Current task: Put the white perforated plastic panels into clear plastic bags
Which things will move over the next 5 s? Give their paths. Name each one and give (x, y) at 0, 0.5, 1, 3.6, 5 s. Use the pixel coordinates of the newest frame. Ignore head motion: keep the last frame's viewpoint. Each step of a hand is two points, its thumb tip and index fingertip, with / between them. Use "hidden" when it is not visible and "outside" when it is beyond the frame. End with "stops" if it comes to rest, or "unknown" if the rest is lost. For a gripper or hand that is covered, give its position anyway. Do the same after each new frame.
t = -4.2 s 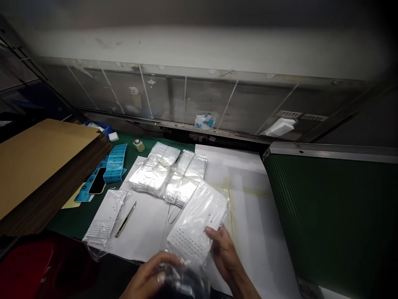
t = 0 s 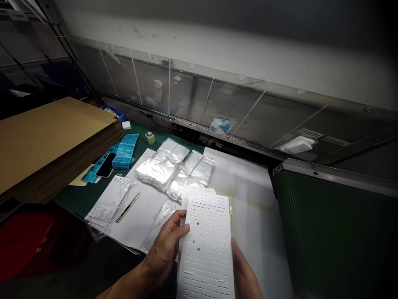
white perforated panel: (207, 248) (203, 250) (213, 261) (211, 261) (204, 264)
white perforated panel: (186, 199) (234, 250) (189, 234) hidden hidden
left hand: (188, 221)/(192, 210) (188, 216)/(193, 214) (188, 212)/(200, 214) (197, 242)/(205, 226) (190, 224)/(199, 218)
right hand: (230, 235)/(202, 232) (230, 246)/(223, 240) (246, 271)/(237, 259) unknown

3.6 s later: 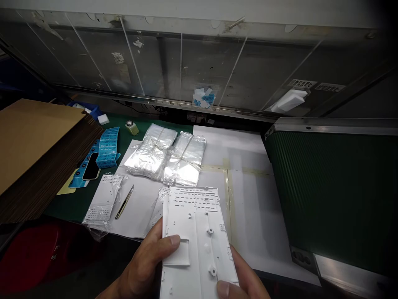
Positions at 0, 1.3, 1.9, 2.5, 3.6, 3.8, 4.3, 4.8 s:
white perforated panel: (196, 248) (193, 249) (201, 233) (219, 226) (218, 215) (250, 208) (186, 244) (188, 232)
white perforated panel: hidden hidden hidden hidden (189, 209) (170, 214) (174, 224) (179, 237)
left hand: (177, 232)/(189, 210) (171, 212)/(185, 202) (192, 219)/(195, 200) (186, 187)/(188, 181) (185, 197)/(187, 194) (179, 200)/(184, 198) unknown

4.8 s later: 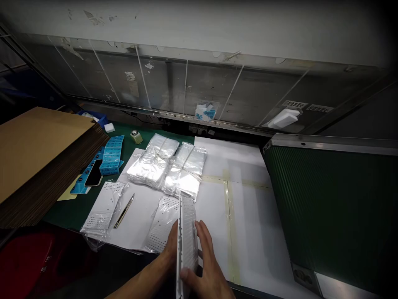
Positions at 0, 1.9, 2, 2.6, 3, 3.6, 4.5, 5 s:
white perforated panel: (188, 243) (184, 230) (185, 227) (189, 235) (191, 236) (203, 248) (213, 239) (204, 209)
white perforated panel: (179, 248) (178, 273) (178, 273) (177, 244) (180, 242) hidden hidden hidden
clear plastic bag: hidden hidden hidden hidden hidden hidden (187, 182) (196, 230)
right hand: (186, 264)/(200, 222) (192, 225)/(199, 198) (191, 228)/(208, 199) (187, 261)/(197, 220) (186, 258)/(197, 219) (214, 242)/(218, 232) (220, 237)/(216, 227) (202, 222)/(200, 218)

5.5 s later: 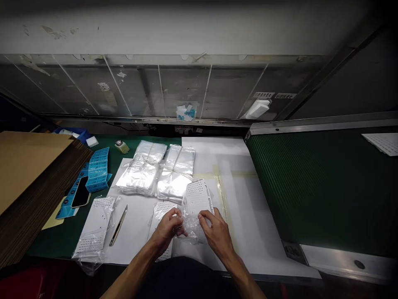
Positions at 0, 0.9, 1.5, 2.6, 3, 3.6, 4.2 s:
white perforated panel: (200, 208) (203, 255) (190, 246) (229, 262) (193, 238) (157, 246) (159, 233)
clear plastic bag: (192, 224) (189, 207) (192, 228) (226, 261) (200, 254) (158, 249) (160, 233)
left hand: (184, 218)/(182, 219) (176, 202)/(180, 202) (173, 216)/(176, 227) (191, 248)/(198, 260) unknown
right hand: (202, 215)/(199, 217) (211, 247)/(206, 246) (217, 229)/(215, 218) unknown

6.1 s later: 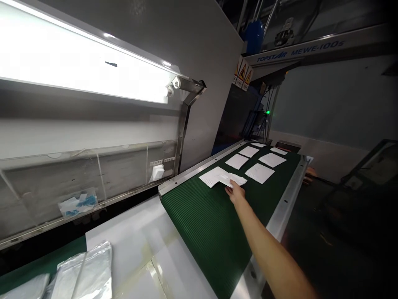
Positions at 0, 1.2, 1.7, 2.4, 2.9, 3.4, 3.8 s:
white perforated panel: (231, 179) hidden outside outside outside outside outside
white perforated panel: (213, 176) outside outside outside outside outside outside

